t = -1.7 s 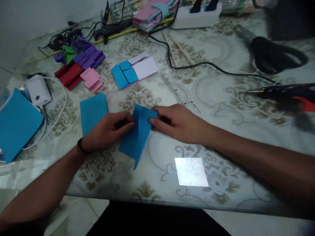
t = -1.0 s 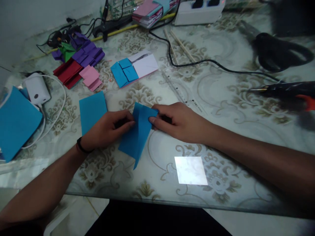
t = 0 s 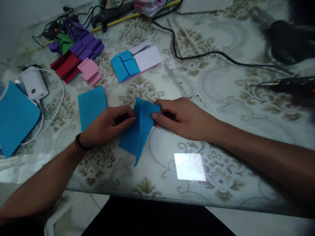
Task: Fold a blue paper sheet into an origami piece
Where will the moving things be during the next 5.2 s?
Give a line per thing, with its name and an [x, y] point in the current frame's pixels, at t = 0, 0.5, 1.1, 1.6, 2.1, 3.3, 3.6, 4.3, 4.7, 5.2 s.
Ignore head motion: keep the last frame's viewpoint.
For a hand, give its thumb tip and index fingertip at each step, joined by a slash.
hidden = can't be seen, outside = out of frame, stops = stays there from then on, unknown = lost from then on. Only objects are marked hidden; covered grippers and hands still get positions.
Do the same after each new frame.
partly folded blue paper sheet: [139, 128] [139, 128] [140, 127] [141, 125] [142, 125] [143, 122] stops
right hand: [150, 118]/[159, 123] [150, 118]/[159, 122] [151, 117]/[162, 121] [152, 116]/[161, 121] [153, 115]/[160, 120] [155, 116]/[165, 120] [154, 116]/[169, 119] stops

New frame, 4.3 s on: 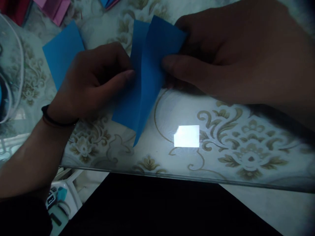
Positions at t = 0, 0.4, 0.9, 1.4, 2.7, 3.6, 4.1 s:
right hand: [161, 61]/[194, 65] [160, 61]/[191, 62] [164, 64]/[192, 66] [163, 63]/[191, 64] [168, 64]/[190, 61] [164, 68]/[189, 64] [167, 62]/[187, 63]

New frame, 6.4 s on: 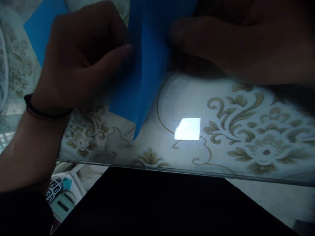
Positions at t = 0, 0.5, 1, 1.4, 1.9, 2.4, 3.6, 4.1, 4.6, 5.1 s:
partly folded blue paper sheet: [143, 52] [143, 52] [143, 51] [132, 76] [130, 78] [131, 78] [129, 81] stops
left hand: [136, 48]/[128, 54] [136, 51]/[128, 55] [134, 52]/[127, 59] [126, 54]/[122, 70] [125, 51]/[121, 71] stops

